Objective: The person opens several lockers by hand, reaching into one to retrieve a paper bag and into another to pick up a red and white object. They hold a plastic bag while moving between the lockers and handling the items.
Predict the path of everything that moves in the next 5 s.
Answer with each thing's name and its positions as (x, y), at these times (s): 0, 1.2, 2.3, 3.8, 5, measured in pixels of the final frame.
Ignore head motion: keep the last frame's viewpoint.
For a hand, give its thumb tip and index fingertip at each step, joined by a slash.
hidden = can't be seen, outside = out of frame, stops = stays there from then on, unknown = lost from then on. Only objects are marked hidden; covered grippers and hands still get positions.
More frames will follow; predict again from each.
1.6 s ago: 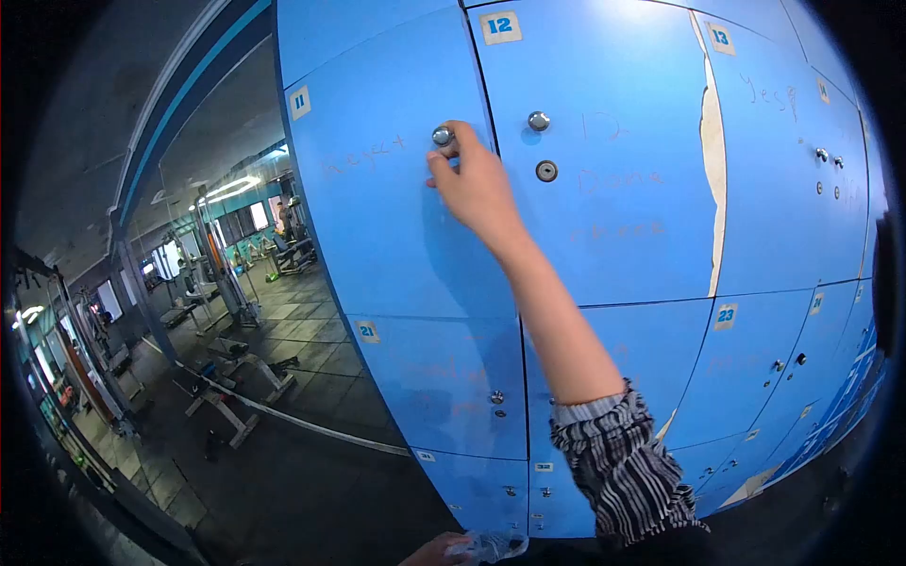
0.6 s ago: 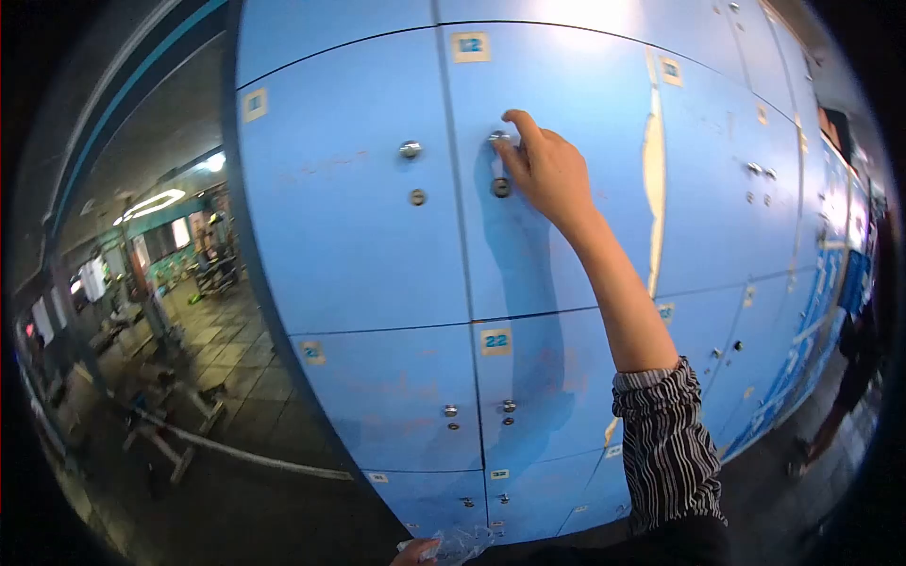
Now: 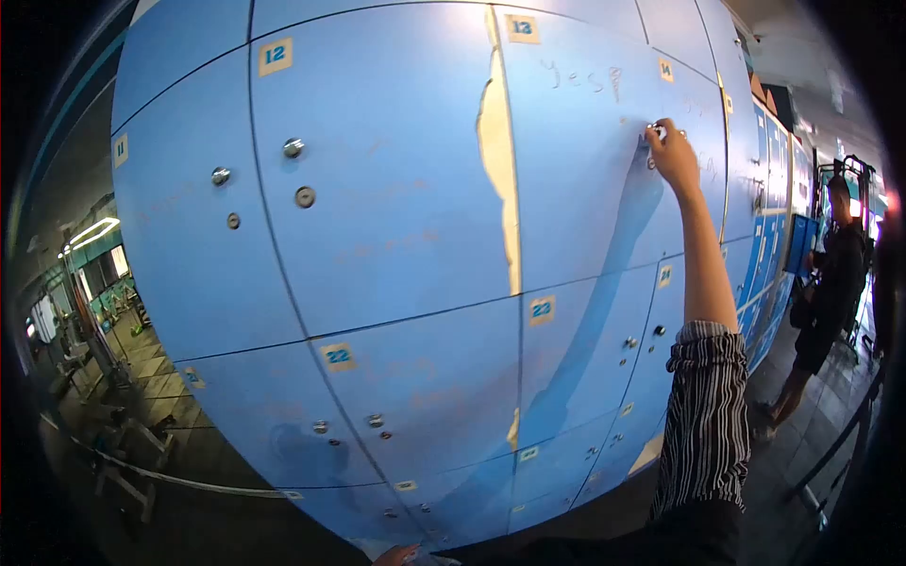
clear plastic bag: (432, 559) outside (630, 505) (669, 464) (718, 436)
blue locker door 13: (590, 156) (586, 118) (577, 175) stops
blue locker door 15 with keys: (740, 167) (740, 167) (740, 167) (735, 169) (774, 184)
left hand: (416, 558)/(419, 545) outside (621, 520)/(615, 508) (663, 471)/(656, 465) (717, 436)/(708, 434)
right hand: (649, 129)/(659, 123) (663, 155)/(654, 111) (688, 141)/(691, 127) (758, 167)/(760, 160) (792, 184)/(788, 172)

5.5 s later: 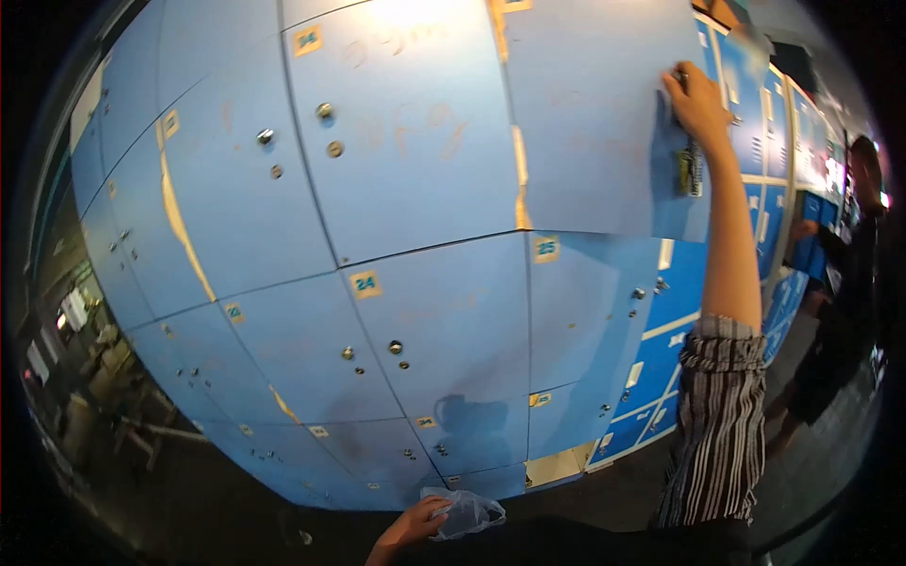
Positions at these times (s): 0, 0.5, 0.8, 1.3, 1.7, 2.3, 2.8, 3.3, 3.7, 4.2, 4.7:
clear plastic bag: (464, 512) (436, 519) (434, 518) (416, 523) (399, 526) (358, 522) (333, 525) (274, 565) (260, 562) (276, 551) (254, 544)
blue locker door 15 with keys: (609, 120) (594, 99) (573, 94) stops
blue locker door 22: (205, 375) (205, 375) (205, 375) (205, 375) (205, 375) (205, 375) (205, 375) (223, 366) (205, 410) (221, 411) (231, 401)
left hand: (449, 516)/(454, 502) (426, 526)/(428, 512) (426, 525)/(428, 510) (406, 532)/(408, 517) (384, 534)/(392, 519) (349, 534)/(357, 522) (318, 534)/(325, 522) outside/(270, 563) (263, 565)/(268, 558) (266, 557)/(271, 549) (248, 548)/(251, 536)
right hand: (665, 74)/(676, 71) (636, 88)/(650, 69) (549, 153)/(555, 116) (382, 350)/(387, 346) (386, 351)/(390, 346) (341, 362)/(340, 350) (269, 387)/(266, 375) (186, 377)/(190, 375) (226, 434)/(231, 450) (251, 431)/(253, 445) (274, 443)/(277, 439)

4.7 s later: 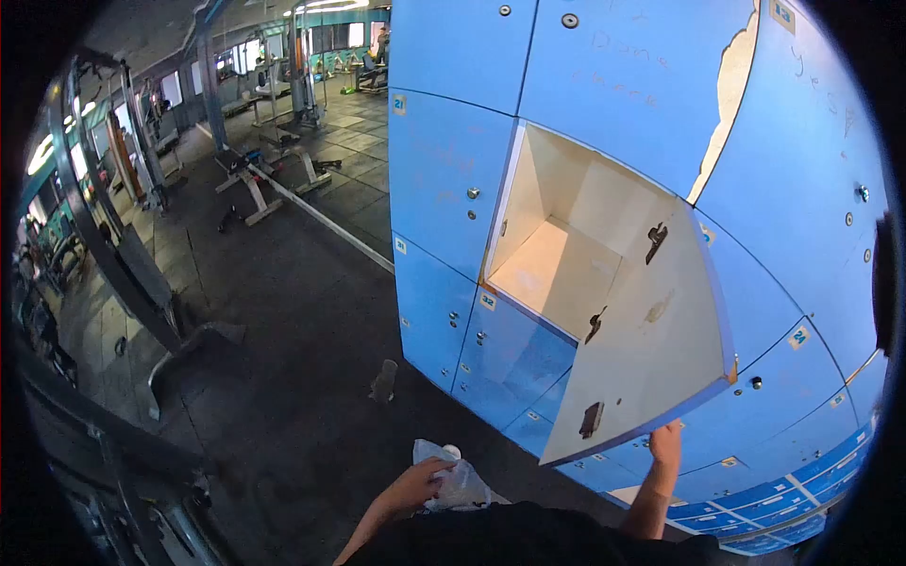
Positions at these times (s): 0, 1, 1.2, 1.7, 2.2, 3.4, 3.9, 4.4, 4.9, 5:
clear plastic bag: (456, 478) (488, 245) (481, 252) (458, 299) (448, 420) (546, 527) (633, 558) outside outside outside
blue locker door 22: (648, 342) (660, 339) (662, 342) (658, 348) (645, 346) (583, 320) stops
blue locker door 25: (808, 438) (808, 438) (808, 438) (808, 438) (808, 438) (808, 438) (811, 439) (818, 479) (796, 473) (795, 471)
left hand: (441, 480)/(455, 465) (475, 191)/(468, 196) (476, 189)/(468, 196) (450, 268)/(453, 268) (456, 371)/(468, 368) (548, 502)/(547, 500) (644, 536)/(643, 536) (679, 557)/(673, 554) (672, 559)/(667, 553) (671, 560)/(666, 553)
right hand: (646, 414)/(645, 407) (643, 442)/(652, 431) (641, 443)/(657, 433) (640, 439)/(647, 427) (744, 402)/(748, 406) (801, 462)/(807, 465) (819, 455)/(819, 457) (781, 527)/(794, 514) (753, 532)/(779, 506) (751, 531)/(777, 506)

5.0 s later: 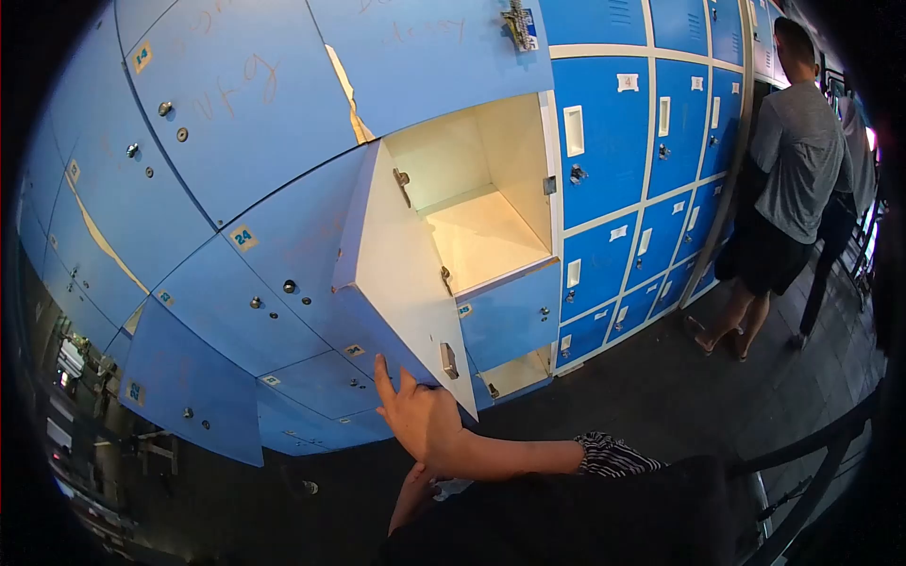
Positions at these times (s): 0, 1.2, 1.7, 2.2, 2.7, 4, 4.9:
clear plastic bag: (450, 488) (443, 482) (376, 501) (329, 501) (312, 502) (229, 538) (201, 480)
blue locker door 25: (401, 287) (487, 199) (476, 205) (476, 205) (476, 205) hidden hidden
blue locker door 32: hidden hidden hidden hidden hidden (288, 398) (300, 432)
left hand: (431, 466)/(438, 457) (408, 476)/(415, 468) (356, 502)/(358, 495) (314, 508)/(314, 502) (298, 501)/(298, 492) (223, 537)/(221, 532) (190, 471)/(195, 466)
right hand: (381, 409)/(380, 358) (521, 207)/(532, 186) (385, 386)/(383, 374) (375, 382)/(379, 375) (354, 393)/(354, 383) (250, 423)/(249, 411) (290, 480)/(291, 469)

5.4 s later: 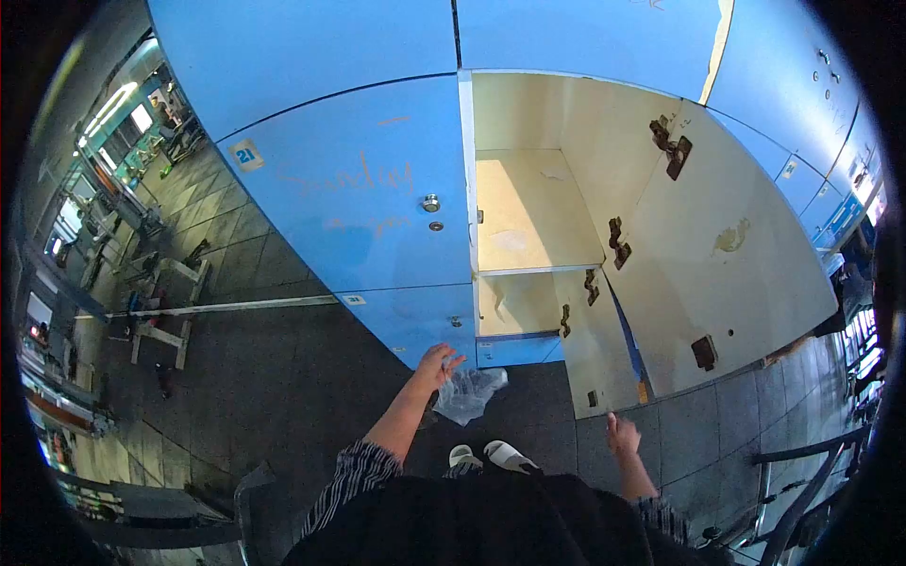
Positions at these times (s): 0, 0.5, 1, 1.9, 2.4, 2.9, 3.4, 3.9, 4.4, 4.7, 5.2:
clear plastic bag: (469, 392) (486, 338) (479, 348) (410, 426) (429, 414) (461, 422) (444, 422) (454, 414) (462, 425) (462, 422) (458, 417)
blue locker door 42: (518, 351) (518, 351) (518, 351) (518, 351) (518, 351) (518, 351) (518, 351) (518, 351) (517, 348) (515, 360) (535, 373)
left hand: (447, 347)/(448, 344) (455, 317)/(458, 321) (457, 325)/(458, 329) (390, 419)/(387, 410) (421, 412)/(423, 403) (453, 418)/(458, 412) (434, 414)/(437, 408) (444, 408)/(445, 402) (447, 419)/(448, 413) (448, 417)/(450, 410) (443, 412)/(446, 406)
right hand: (608, 417)/(610, 427) (587, 504)/(585, 514) (567, 474)/(569, 471) (519, 441)/(520, 438) (467, 376)/(466, 362) (454, 364)/(459, 364) (440, 399)/(448, 395) (454, 381)/(459, 374) (483, 362)/(487, 358) (489, 379)/(495, 381) (526, 392)/(519, 396)

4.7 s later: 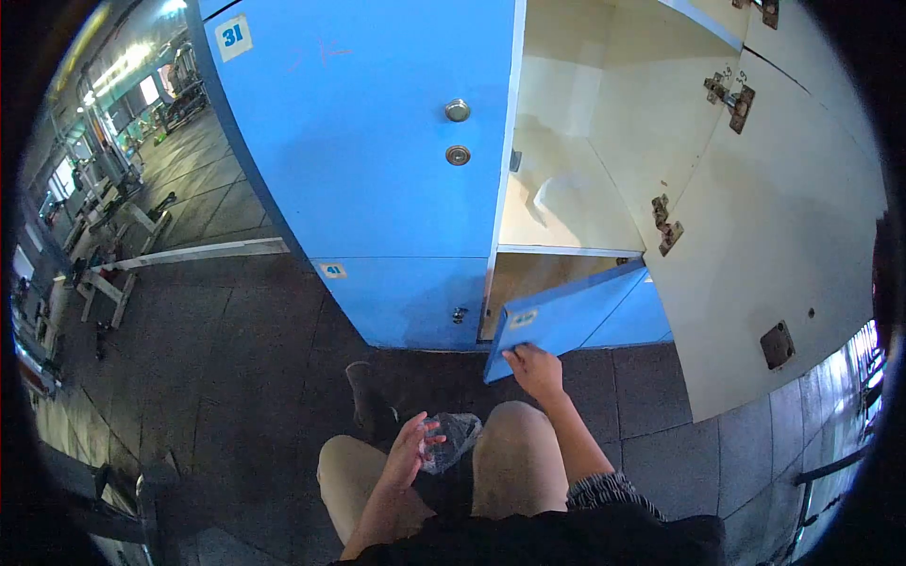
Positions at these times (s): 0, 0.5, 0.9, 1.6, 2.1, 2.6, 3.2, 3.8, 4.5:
clear plastic bag: (447, 440) (439, 429) (439, 420) (433, 400) (484, 416) hidden hidden hidden outside
blue locker door 42: (559, 318) (590, 350) (560, 314) (564, 302) (564, 302) (564, 302) hidden hidden hidden
left hand: (420, 426)/(424, 414) (410, 415)/(417, 405) (412, 407)/(420, 399) (433, 420)/(451, 390) (360, 285)/(441, 208) unknown
right hand: (509, 354)/(519, 359) (576, 384)/(560, 393) (514, 347)/(509, 353) (508, 360)/(513, 333) (525, 421)/(523, 393) unknown

